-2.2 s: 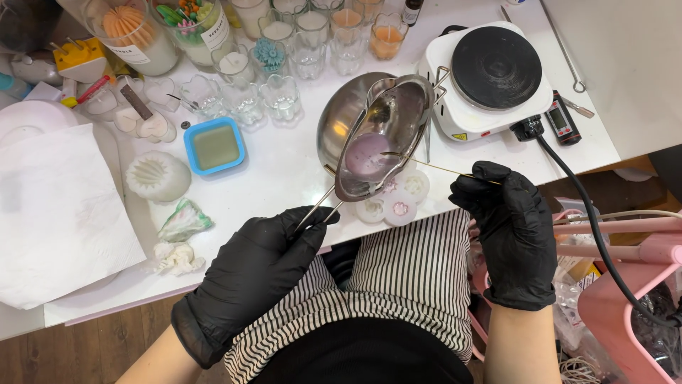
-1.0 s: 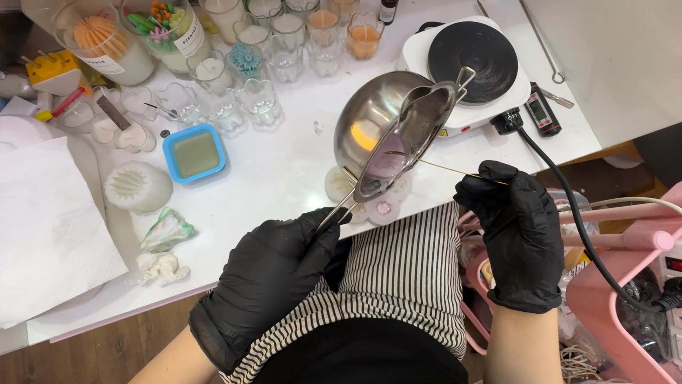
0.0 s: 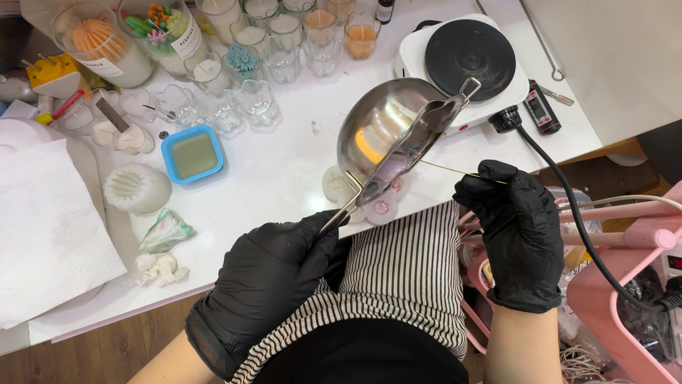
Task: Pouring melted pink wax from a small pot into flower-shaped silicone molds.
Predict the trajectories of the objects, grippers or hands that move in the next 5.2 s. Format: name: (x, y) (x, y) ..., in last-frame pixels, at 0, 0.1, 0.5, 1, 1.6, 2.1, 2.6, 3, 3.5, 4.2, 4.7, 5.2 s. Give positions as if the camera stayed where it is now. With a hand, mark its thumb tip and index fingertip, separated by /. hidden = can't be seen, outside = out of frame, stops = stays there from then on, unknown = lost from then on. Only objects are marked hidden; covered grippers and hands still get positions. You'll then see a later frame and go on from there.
stainless steel melting pot: (394, 137) (394, 136) (394, 133) (398, 133) (400, 137) (402, 138) (386, 138) (381, 136) (377, 135) (511, 52) (536, 61) (530, 64)
long gold spoon: (456, 171) (456, 171) (456, 170) (459, 170) (457, 171) (456, 171) (452, 171) (456, 162) (454, 164) (640, 129) (649, 126) (587, 105)
left hand: (327, 244)/(338, 212) (327, 244)/(338, 212) (326, 243)/(337, 211) (327, 244)/(341, 206) (330, 245)/(341, 213) (330, 246)/(341, 218) (332, 236)/(337, 210) (325, 238)/(337, 215) (328, 233)/(338, 218) (450, 143)/(471, 153) (481, 141)/(499, 152) (479, 150)/(504, 155)
right hand: (520, 187)/(492, 169) (519, 187)/(491, 169) (521, 188)/(494, 170) (525, 189)/(497, 171) (522, 189)/(496, 170) (520, 188)/(494, 170) (517, 187)/(491, 169) (527, 182)/(498, 162) (525, 180)/(496, 163) outside outside (602, 114)/(611, 96)

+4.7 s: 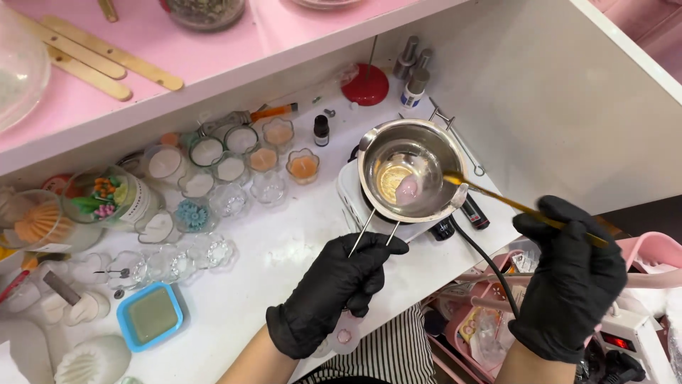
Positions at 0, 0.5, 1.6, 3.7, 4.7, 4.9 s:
long gold spoon: (517, 206) (462, 200) (446, 202) (456, 195) (460, 193) (462, 187)
left hand: (382, 248)/(402, 251) (385, 253)/(409, 250) (389, 260)/(413, 254) stops
right hand: (582, 228)/(563, 213) (476, 205)/(476, 193) (459, 203)/(462, 197) (478, 188)/(468, 179) (492, 184)/(484, 174) (490, 186)/(482, 174)

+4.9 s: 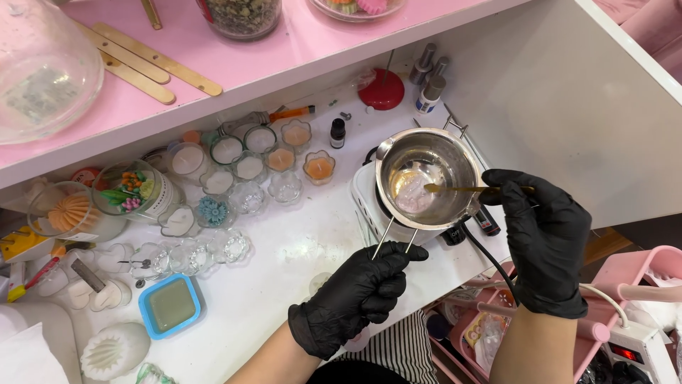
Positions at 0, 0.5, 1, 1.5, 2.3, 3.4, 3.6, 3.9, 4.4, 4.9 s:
stainless steel melting pot: (428, 179) (427, 179) (422, 180) (321, 244) (303, 268) (300, 262) (300, 263) (303, 260) (304, 257) (283, 260)
long gold spoon: (477, 189) (474, 194) (502, 197) (418, 243) (389, 262) stops
left hand: (400, 260)/(423, 258) (400, 260)/(423, 259) (387, 266)/(412, 263) (286, 351)/(315, 334) outside/(269, 354) outside/(263, 336) outside/(264, 336) outside/(265, 330) outside/(263, 335) (244, 374)/(264, 338)
right hand: (506, 189)/(499, 177) (504, 195)/(498, 181) (546, 205)/(540, 190) (469, 250)/(459, 234) (438, 270)/(424, 255) (438, 269)/(425, 251) stops

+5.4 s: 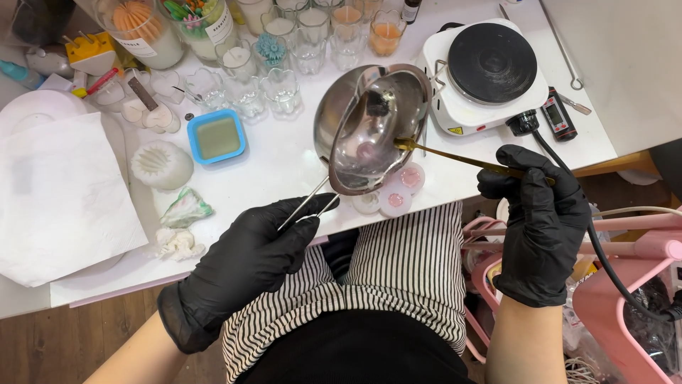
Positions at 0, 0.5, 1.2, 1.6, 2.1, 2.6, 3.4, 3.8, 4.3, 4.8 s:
stainless steel melting pot: (372, 128) (399, 153) (413, 164) (414, 163) (415, 160) (415, 157) stops
long gold spoon: (473, 161) (492, 171) (499, 176) (473, 194) (470, 185) (472, 181) (479, 182) (453, 205) (467, 191) (431, 207)
left hand: (311, 226)/(334, 205) (322, 259)/(344, 215) (320, 263)/(347, 218) (317, 262)/(346, 215) (321, 263)/(349, 215) (322, 261)/(347, 216) (323, 256)/(345, 214) (325, 254)/(346, 211) stops
right hand: (533, 172)/(522, 156) (548, 182)/(534, 166) (545, 186)/(527, 173) (512, 209)/(511, 192) (507, 202)/(500, 187) (508, 200)/(500, 186) (516, 208)/(513, 191) (495, 219)/(487, 203) (502, 217)/(494, 199) (475, 248)/(469, 225)

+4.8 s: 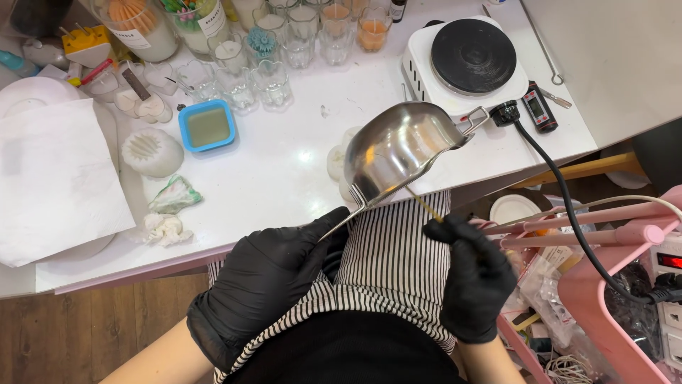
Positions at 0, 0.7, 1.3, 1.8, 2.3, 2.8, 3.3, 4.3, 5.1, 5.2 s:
long gold spoon: (422, 204) (391, 226) (407, 214) (411, 212) (412, 224) (403, 218) (444, 178) (446, 180) (446, 181) (452, 188)
right hand: (465, 242)/(459, 220) (428, 270)/(418, 250) (442, 260)/(433, 238) (452, 261)/(442, 238) (450, 268)/(437, 247) (444, 262)/(430, 242) (491, 212)/(483, 190) (486, 178)/(467, 172) (501, 193)/(492, 183) (504, 198)/(499, 188)

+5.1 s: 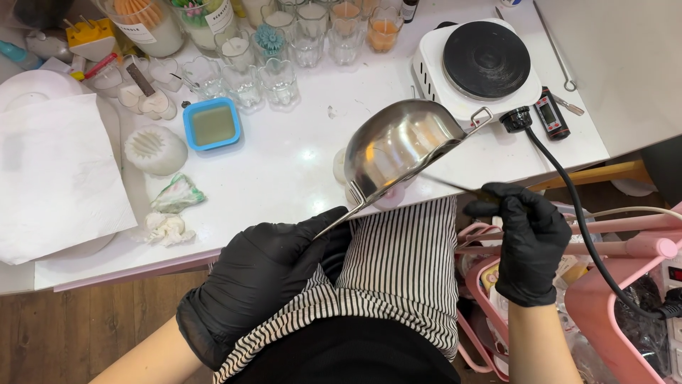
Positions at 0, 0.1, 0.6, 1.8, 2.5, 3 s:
stainless steel melting pot: (402, 147) (401, 147) (406, 149) (398, 146) (397, 137) (407, 125)
long gold spoon: (453, 186) (458, 193) (449, 180) (440, 210) (449, 196) (447, 197)
left hand: (325, 247)/(345, 210) (325, 246)/(343, 208) (328, 247)/(347, 210) (325, 245)/(341, 209) (327, 239)/(343, 200) (339, 229)/(349, 195)
right hand: (508, 200)/(500, 189) (511, 205)/(506, 194) (488, 189)/(475, 179) (484, 230)/(481, 214) (496, 224)/(489, 205) (492, 223)/(485, 205)

